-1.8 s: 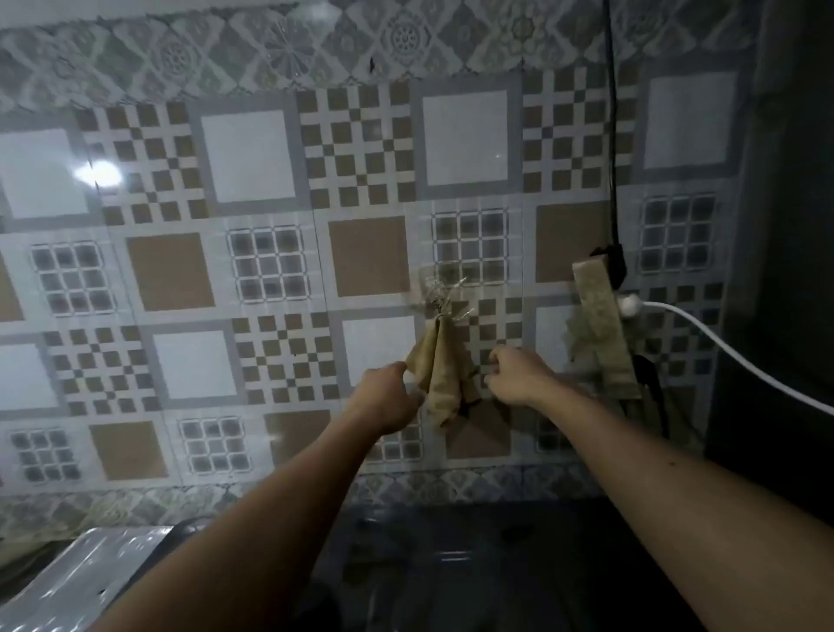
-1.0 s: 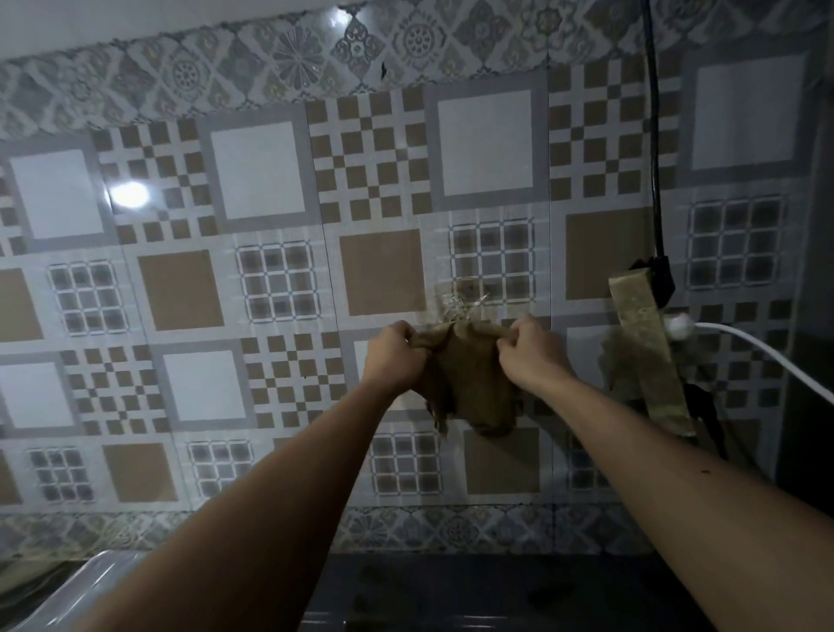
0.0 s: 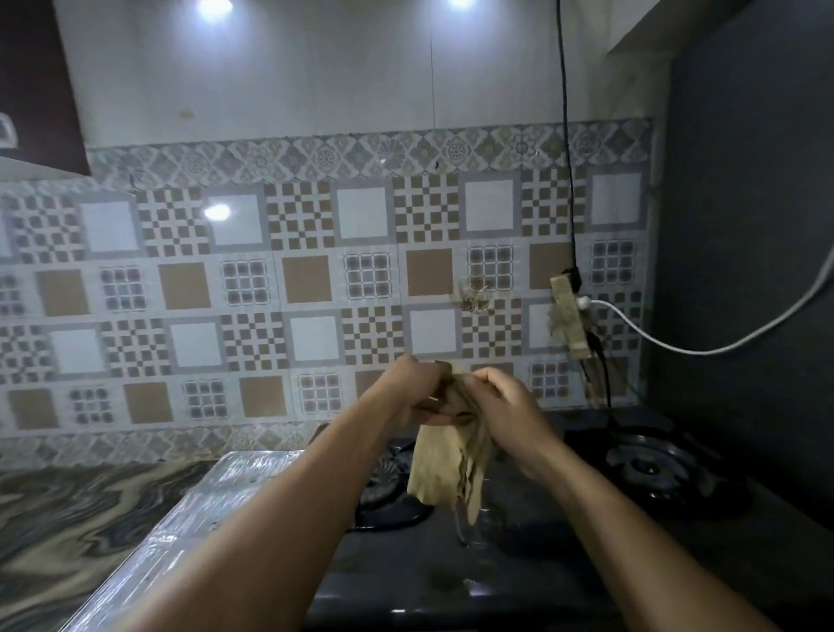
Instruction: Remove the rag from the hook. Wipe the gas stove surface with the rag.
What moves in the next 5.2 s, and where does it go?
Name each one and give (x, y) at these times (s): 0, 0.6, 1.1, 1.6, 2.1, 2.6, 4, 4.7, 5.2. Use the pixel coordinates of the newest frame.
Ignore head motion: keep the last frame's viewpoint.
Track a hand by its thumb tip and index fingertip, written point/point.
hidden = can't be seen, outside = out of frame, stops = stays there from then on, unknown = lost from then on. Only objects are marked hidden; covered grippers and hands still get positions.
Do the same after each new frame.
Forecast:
tan cloth rag: (451, 450) (521, 461) (538, 489) (556, 482) (586, 495) (655, 404) (632, 400) (540, 400) (536, 405)
left hand: (447, 376)/(452, 385) (489, 423)/(479, 421) (518, 441)/(497, 435) (530, 445)/(514, 460) (559, 473)/(555, 499) (543, 461)/(525, 446) (586, 471)/(540, 436) (581, 464)/(538, 433) (539, 478)/(488, 447)
right hand: (463, 374)/(453, 389) (535, 422)/(524, 414) (552, 439)/(577, 411) (573, 419)/(560, 421) (587, 483)/(568, 479) (646, 401)/(648, 390) (637, 405)/(641, 405) (549, 400)/(550, 402) (548, 409)/(546, 415)

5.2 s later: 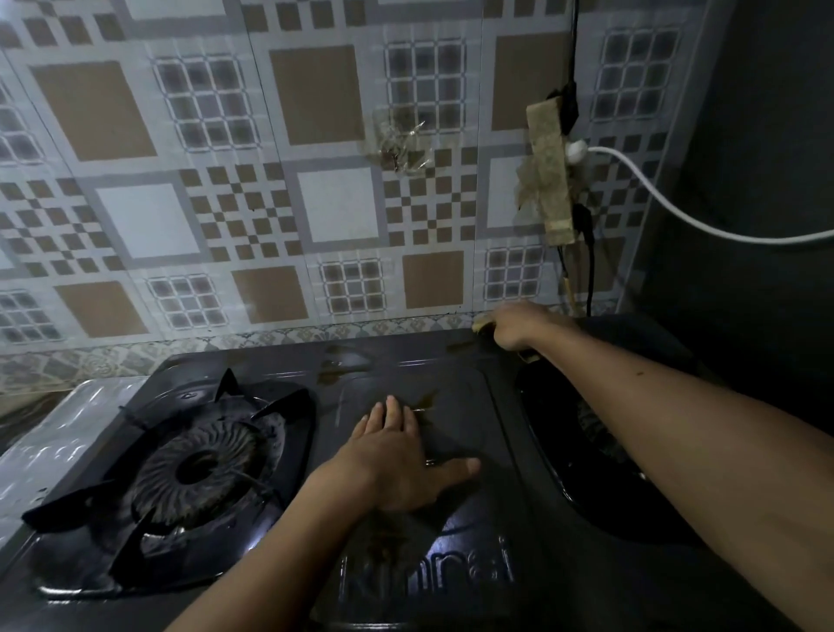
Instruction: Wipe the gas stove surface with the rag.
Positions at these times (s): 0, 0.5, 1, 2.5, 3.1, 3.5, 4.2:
tan cloth rag: (486, 323) (450, 346) (434, 413) outside (772, 617) outside outside
left hand: (470, 461)/(404, 397) (470, 468)/(404, 397) (457, 524)/(414, 436) outside/(488, 555) outside/(490, 565) outside/(488, 565) outside/(489, 568)
right hand: (503, 328)/(500, 334) (474, 345)/(446, 335) (460, 404)/(431, 404) outside/(556, 616) outside/(752, 594) outside outside

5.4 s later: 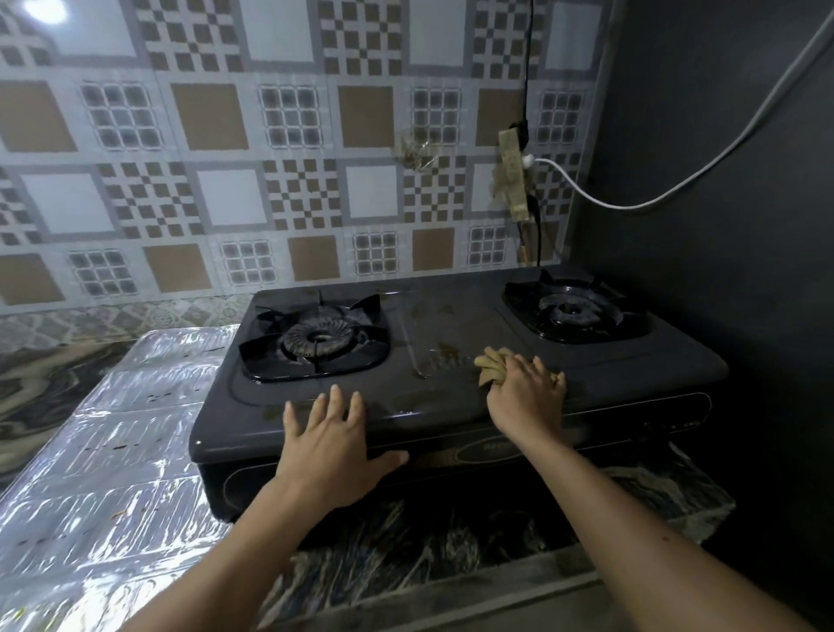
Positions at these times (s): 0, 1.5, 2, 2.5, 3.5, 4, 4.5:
tan cloth rag: (493, 366) (264, 402) (210, 421) (362, 395) (446, 333) (441, 356) (442, 349)
left hand: (405, 446)/(356, 382) (275, 476)/(216, 408) (166, 451)/(121, 422) (271, 414)/(245, 421) (417, 376)/(363, 375) (432, 374)/(394, 382) (436, 369)/(406, 365)
right hand: (497, 377)/(507, 350) (275, 415)/(277, 374) (230, 423)/(192, 423) (378, 387)/(351, 395) (468, 330)/(438, 324) (458, 355)/(424, 353) (458, 345)/(424, 340)

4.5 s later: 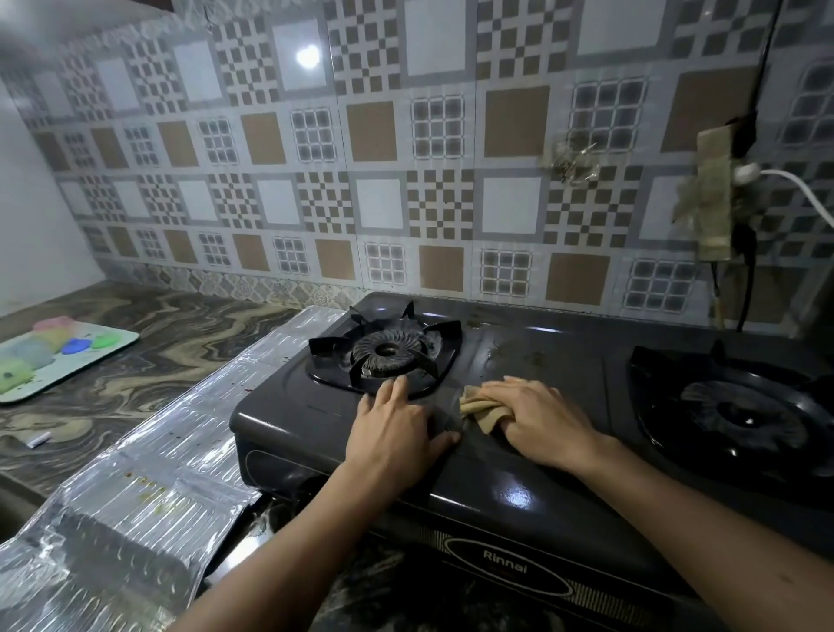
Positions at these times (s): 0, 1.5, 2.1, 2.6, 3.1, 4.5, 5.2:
tan cloth rag: (483, 408) (511, 323) (477, 328) (482, 309) (486, 306) (447, 305) (408, 301)
left hand: (459, 429)/(437, 411) (474, 394)/(487, 351) (474, 390)/(486, 355) (474, 388)/(485, 354) (371, 314)/(351, 310) (370, 339)/(347, 332) (369, 339)/(350, 326)
right hand: (504, 410)/(466, 390) (519, 333)/(524, 312) (495, 334)/(470, 319) (496, 313)/(483, 304) (488, 315)/(492, 303) (454, 306)/(444, 301) (423, 295)/(400, 296)

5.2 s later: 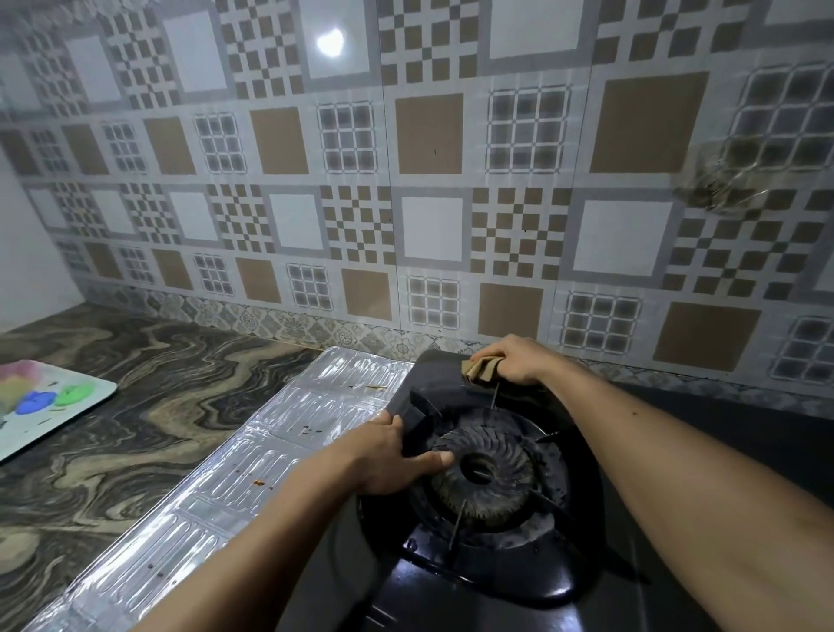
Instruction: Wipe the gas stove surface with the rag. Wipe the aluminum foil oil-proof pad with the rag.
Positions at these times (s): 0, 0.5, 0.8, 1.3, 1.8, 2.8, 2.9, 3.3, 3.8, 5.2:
tan cloth rag: (482, 369) (410, 364) (423, 375) (513, 370) (612, 457) (178, 609) (184, 575) (262, 437) (317, 353) (367, 387)
left hand: (451, 452)/(408, 412) (454, 455)/(401, 410) (461, 451)/(408, 409) (466, 447)/(419, 436) (429, 475)/(375, 424) (128, 575)/(143, 556) (140, 550)/(147, 541) (229, 454)/(233, 457) (269, 480)/(249, 451) (290, 489)/(255, 458)
right hand: (505, 362)/(469, 360) (425, 361)/(398, 366) (449, 366)/(412, 380) (538, 367)/(500, 371) (640, 472)/(613, 465) outside/(145, 562) (163, 621)/(158, 541) (253, 446)/(246, 430) (334, 349)/(327, 351) (367, 381)/(365, 385)

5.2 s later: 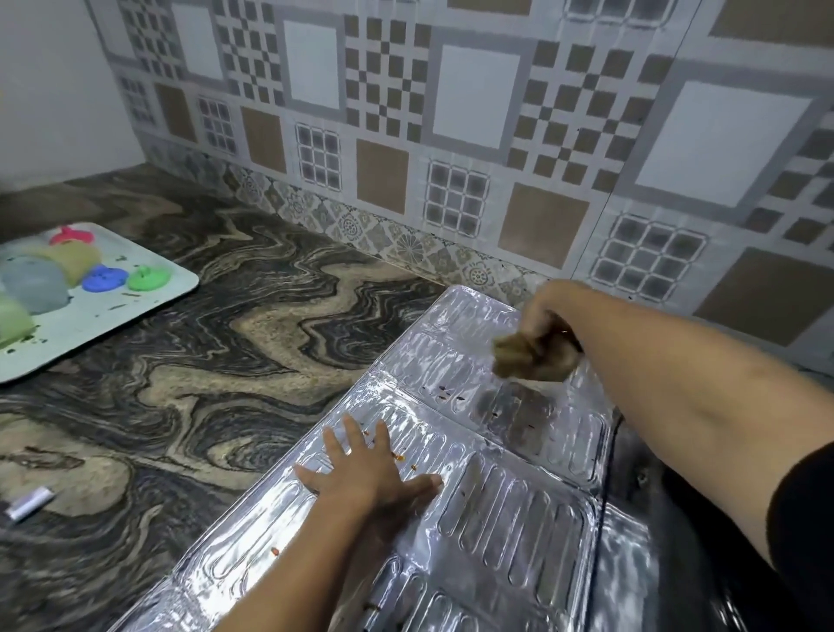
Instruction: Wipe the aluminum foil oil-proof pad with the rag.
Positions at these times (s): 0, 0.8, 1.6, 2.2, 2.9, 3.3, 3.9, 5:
tan cloth rag: (532, 356) (492, 364) (466, 371) (422, 379) (426, 390) (539, 432) (443, 419) (465, 395)
left hand: (441, 476)/(379, 415) (441, 480)/(380, 416) (442, 482)/(379, 414) (442, 484)/(380, 414) (443, 484)/(380, 414) (440, 470)/(380, 413) (408, 531)/(348, 452) (414, 535)/(349, 451)
right hand: (532, 348)/(529, 353) (491, 367)/(493, 361) (478, 358)/(449, 366) (440, 376)/(426, 383) (447, 389)/(428, 396) (547, 408)/(552, 405) (456, 407)/(444, 420) (473, 391)/(471, 391)

